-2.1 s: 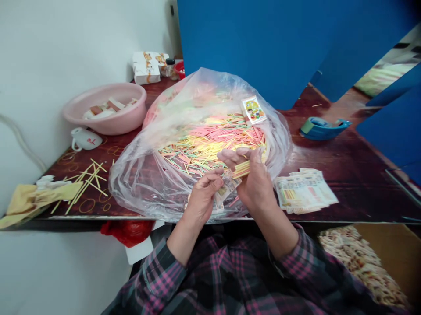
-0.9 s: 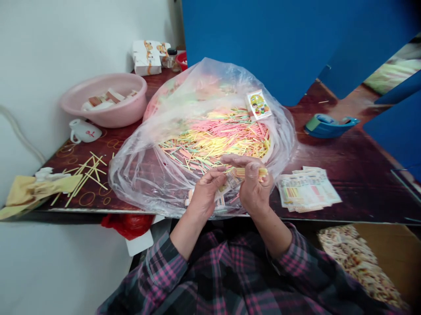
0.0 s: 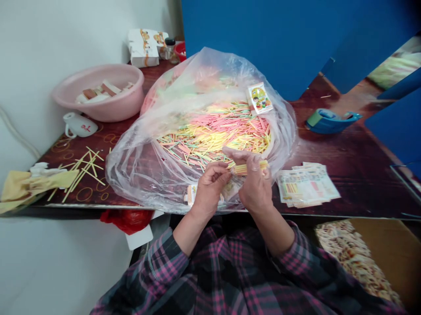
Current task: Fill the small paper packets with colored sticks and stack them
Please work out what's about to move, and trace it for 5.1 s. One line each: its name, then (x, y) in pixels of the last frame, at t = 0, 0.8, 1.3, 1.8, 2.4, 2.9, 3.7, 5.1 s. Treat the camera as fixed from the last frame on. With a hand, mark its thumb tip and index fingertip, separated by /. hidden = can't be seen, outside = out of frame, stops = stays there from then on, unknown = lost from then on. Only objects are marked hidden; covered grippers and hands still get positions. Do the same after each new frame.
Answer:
small printed packet: (230, 185) (237, 182) (237, 182) (236, 184) (230, 181) (244, 189) (233, 191) (316, 179)
bunch of colored sticks: (242, 170) (261, 173) (259, 175) (254, 177) (260, 175) (248, 164) hidden hidden
left hand: (233, 173)/(228, 176) (228, 172)/(228, 174) (226, 172)/(227, 173) (228, 173)/(228, 173) (222, 169)/(220, 173) (231, 173)/(226, 176) (228, 170)/(224, 172) (206, 187)/(205, 183)
right hand: (253, 154)/(232, 158) (246, 165)/(236, 171) (243, 169)/(234, 176) (239, 173)/(230, 176) (256, 159)/(239, 159) (272, 141)/(241, 136) (233, 164)/(224, 150) (314, 174)/(312, 170)

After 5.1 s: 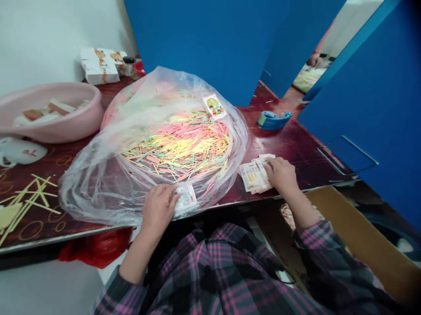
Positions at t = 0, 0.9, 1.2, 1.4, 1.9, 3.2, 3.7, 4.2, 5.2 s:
small printed packet: (265, 168) (241, 166) stops
small printed packet: (185, 194) (187, 193) (182, 186) (181, 184) (185, 187) (190, 184) (189, 183) (177, 161) (180, 174)
bunch of colored sticks: hidden hidden hidden hidden hidden hidden (200, 143) (194, 156) (193, 156)
left hand: (178, 193)/(178, 190) (183, 192)/(182, 196) (181, 189)/(182, 190) (182, 186)/(173, 172) (184, 184)/(185, 179) (185, 184)/(187, 187) (183, 183)/(185, 187) (175, 159)/(176, 164) (181, 166)/(183, 170)
right hand: (267, 164)/(267, 161) (192, 185)/(190, 189) (183, 183)/(195, 194) (188, 179)/(189, 186) (188, 180)/(200, 191) (199, 151)/(197, 151) (201, 142)/(202, 145) (193, 157)/(196, 161) (189, 144)/(191, 146)

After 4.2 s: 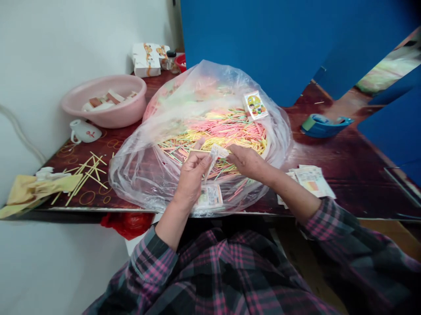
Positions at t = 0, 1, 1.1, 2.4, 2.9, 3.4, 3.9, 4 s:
small printed packet: (214, 158) (215, 171) (211, 170) (208, 169) (218, 174) (221, 175) (228, 184) (228, 184)
bunch of colored sticks: (228, 154) (230, 155) (227, 158) (240, 144) (244, 165) (257, 162) hidden hidden
left hand: (214, 156)/(212, 161) (217, 164)/(217, 168) (217, 163)/(220, 160) (210, 164)/(209, 164) (214, 171)/(212, 171) (217, 173)/(213, 174) (227, 178)/(222, 179) (227, 177)/(222, 178)
right hand: (227, 156)/(229, 159) (229, 142)/(229, 144) (219, 151)/(219, 151) (231, 138)/(234, 141) (227, 167)/(226, 167) (240, 155)/(236, 164) unknown

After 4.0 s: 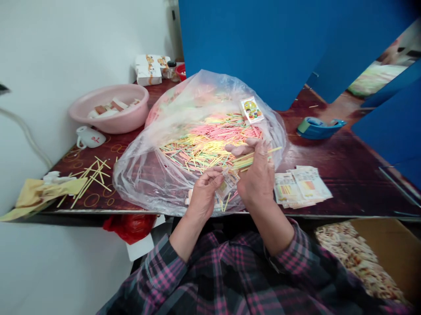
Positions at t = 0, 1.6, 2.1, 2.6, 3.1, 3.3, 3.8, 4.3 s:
small printed packet: (227, 184) (226, 173) (230, 159) (228, 159) (232, 171) (231, 175) (231, 179) (206, 171)
bunch of colored sticks: hidden (224, 174) hidden hidden hidden (229, 186) (229, 187) (211, 174)
left hand: (226, 177)/(221, 179) (225, 161)/(214, 160) unknown

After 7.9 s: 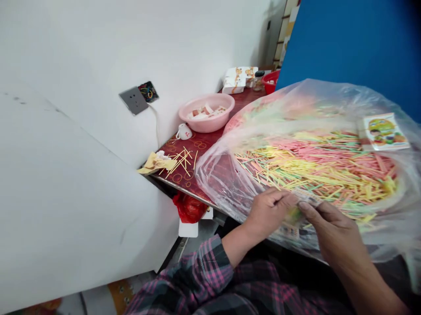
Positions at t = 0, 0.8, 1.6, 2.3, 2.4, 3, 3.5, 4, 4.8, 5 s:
small printed packet: (299, 207) (345, 214) outside stops
small printed packet: hidden hidden (290, 217) (298, 212) (300, 212) (309, 220) (307, 216) stops
left hand: (296, 196)/(300, 200) (308, 209)/(307, 203) (288, 212)/(287, 210) (309, 215)/(307, 198) (311, 220)/(304, 195) (317, 219)/(315, 220) (305, 210)/(305, 215) stops

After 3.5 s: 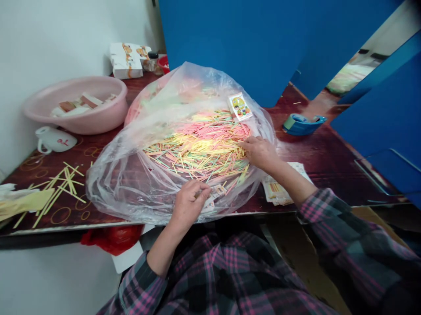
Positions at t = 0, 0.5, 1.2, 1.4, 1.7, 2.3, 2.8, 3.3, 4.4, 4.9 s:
small printed packet: (214, 192) (216, 190) (215, 190) (214, 192) (215, 190) (215, 191) (215, 191) (212, 188) (208, 167) (202, 170)
bunch of colored sticks: hidden hidden hidden hidden hidden (236, 144) (241, 138) (248, 128) (221, 156) (215, 157)
left hand: (209, 189)/(211, 193) (209, 189)/(211, 192) (208, 189)/(210, 194) (209, 190)/(210, 193) (209, 190)/(210, 193) (209, 190)/(210, 193) (209, 190)/(210, 194) (207, 188)/(207, 192) (208, 164)/(208, 154) (206, 166)/(205, 159)
right hand: (247, 149)/(239, 146) (242, 151)/(236, 147) (239, 147)/(236, 150) (243, 151)/(235, 149) (238, 149)/(233, 145) (236, 150)/(236, 148) (237, 139)/(237, 143) (240, 129)/(238, 136) (214, 157)/(213, 161) (207, 162)/(206, 165)

